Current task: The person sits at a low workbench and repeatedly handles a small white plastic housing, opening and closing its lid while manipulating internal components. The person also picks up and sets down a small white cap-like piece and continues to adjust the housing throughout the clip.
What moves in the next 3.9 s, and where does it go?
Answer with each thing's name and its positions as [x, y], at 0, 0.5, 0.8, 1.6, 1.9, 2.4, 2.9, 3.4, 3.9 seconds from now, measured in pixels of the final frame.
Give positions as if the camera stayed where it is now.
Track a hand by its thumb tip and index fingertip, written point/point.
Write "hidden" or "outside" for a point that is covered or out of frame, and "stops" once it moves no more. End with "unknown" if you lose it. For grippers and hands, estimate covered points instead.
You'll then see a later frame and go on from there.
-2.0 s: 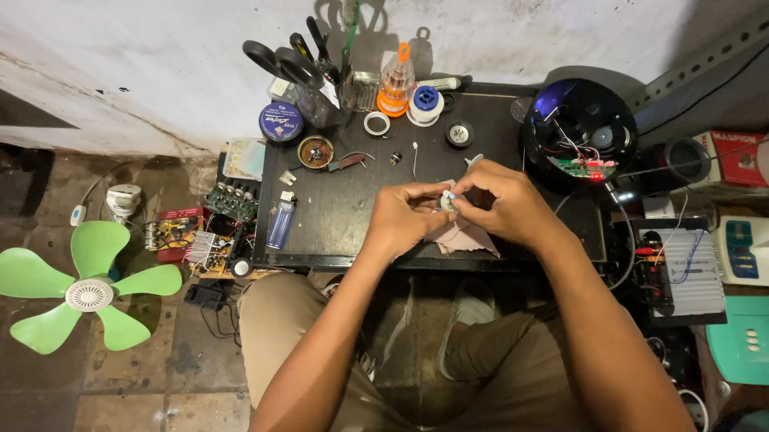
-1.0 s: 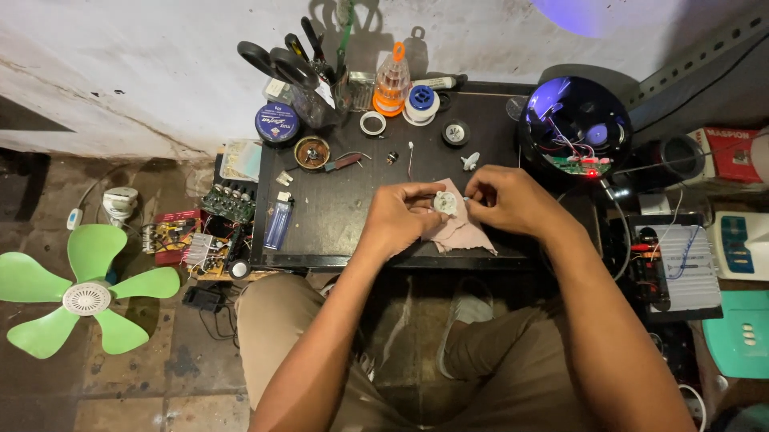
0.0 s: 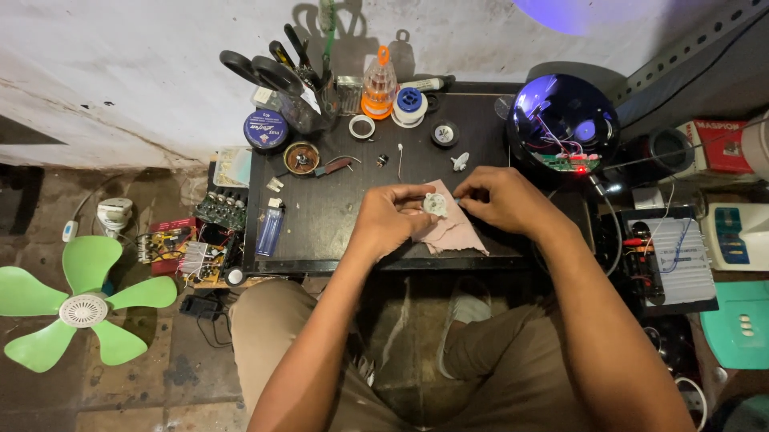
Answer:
tiny pale plastic gear: [457, 199] hidden hidden [455, 185] [453, 185] [449, 183] [440, 193] [438, 195] hidden
right hand: [463, 205]/[456, 197] [461, 200]/[458, 199] [462, 194]/[459, 191] [456, 184]/[453, 181] [461, 193]/[461, 187] [454, 187]/[450, 184] [447, 198]/[443, 193] [443, 200]/[447, 195] [440, 198]/[444, 193]

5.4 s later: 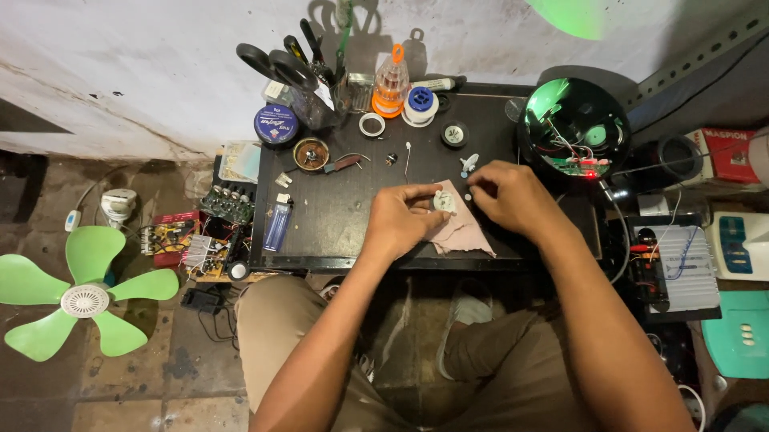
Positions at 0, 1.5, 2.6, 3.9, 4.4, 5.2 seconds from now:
tiny pale plastic gear: [467, 197] [445, 191] [443, 193] [440, 195] [443, 197] [436, 190]
right hand: [473, 191]/[471, 185] [449, 194]/[450, 190] [449, 197]/[449, 192] [449, 201]/[451, 198] [457, 196]/[451, 176] [480, 191]/[475, 182]

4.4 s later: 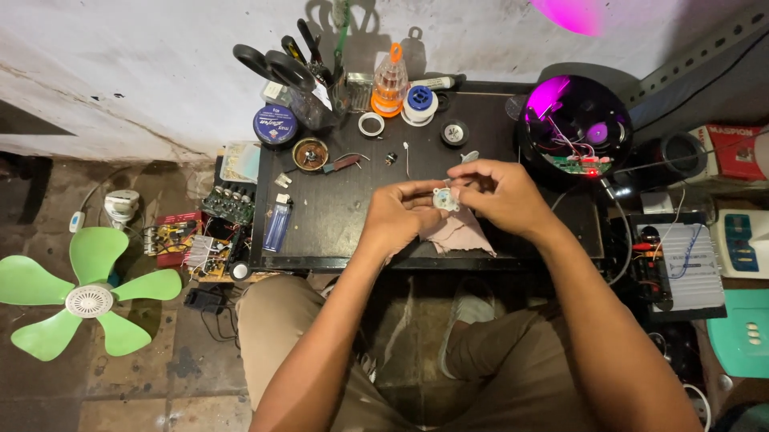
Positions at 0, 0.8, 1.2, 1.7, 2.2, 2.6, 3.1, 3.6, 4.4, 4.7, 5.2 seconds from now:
tiny white plastic gear: hidden [470, 189] [468, 188] [448, 184] [447, 185] [446, 184] [445, 183] [445, 185] [445, 185] [445, 185] hidden
right hand: [457, 195]/[451, 175] [480, 189]/[474, 180] [477, 191]/[473, 185] [455, 191]/[452, 186] [451, 192]/[448, 188] [452, 191]/[449, 187] [450, 191]/[451, 189] [450, 192]/[447, 193] [451, 192]/[448, 192] [451, 192]/[447, 188] [456, 190]/[449, 183]

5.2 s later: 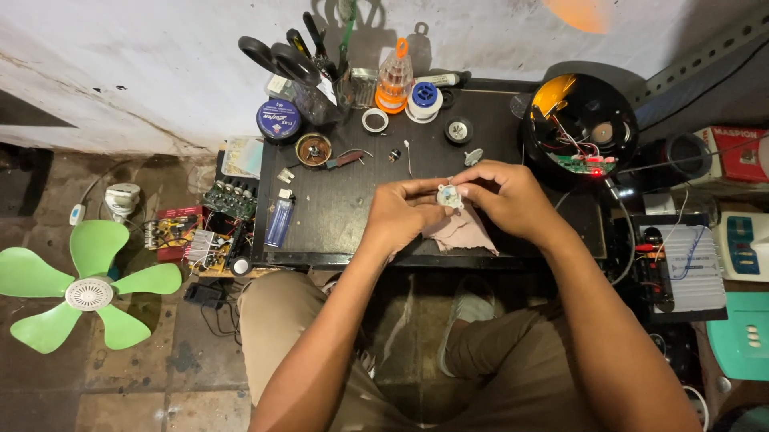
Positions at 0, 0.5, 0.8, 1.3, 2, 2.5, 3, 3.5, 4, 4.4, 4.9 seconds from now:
small round white motor housing: [449, 197] [454, 186] [466, 178] [477, 182] [482, 184] [478, 183] [476, 179] [477, 182] [479, 188] stops
left hand: [455, 213]/[447, 183] [463, 204]/[450, 171] [467, 195]/[456, 163] [487, 201]/[470, 165] [491, 200]/[473, 166] [488, 198]/[469, 167] [486, 190]/[470, 160] [481, 193]/[462, 161] [480, 200]/[462, 162] [474, 196]/[465, 161] [470, 199]/[470, 166]
right hand: [460, 188]/[453, 180] [480, 177]/[472, 161] [467, 186]/[472, 159] [479, 187]/[479, 161] [477, 187]/[482, 162] [493, 180]/[486, 169] [482, 195]/[480, 166] [477, 200]/[478, 167] stops

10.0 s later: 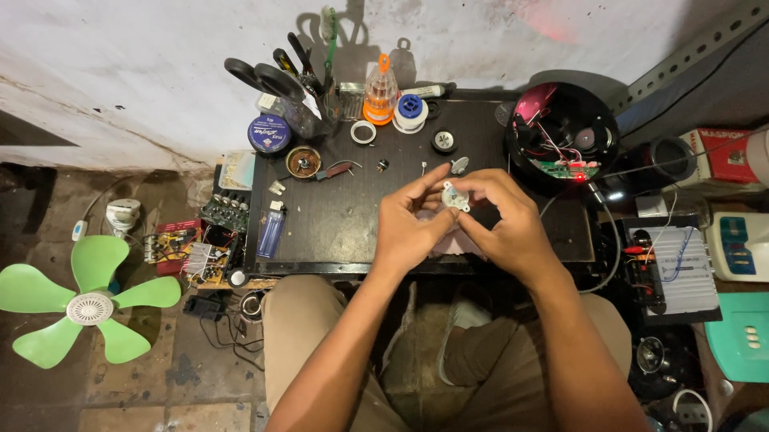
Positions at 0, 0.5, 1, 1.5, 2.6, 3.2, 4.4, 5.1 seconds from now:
tiny white plastic gear: hidden hidden hidden hidden [464, 200] [462, 198] [482, 192] hidden
left hand: [453, 212]/[446, 165] [453, 213]/[447, 167] [457, 215]/[448, 164] [454, 210]/[446, 164] [460, 224]/[456, 180] [463, 220]/[455, 179] [456, 221]/[449, 183] [458, 220]/[449, 181]
right hand: [450, 211]/[453, 185] [454, 210]/[461, 178] [455, 209]/[458, 178] [454, 207]/[453, 183] [469, 203]/[469, 199] [466, 201]/[467, 197] [481, 194]/[483, 188] [471, 206]/[471, 200]

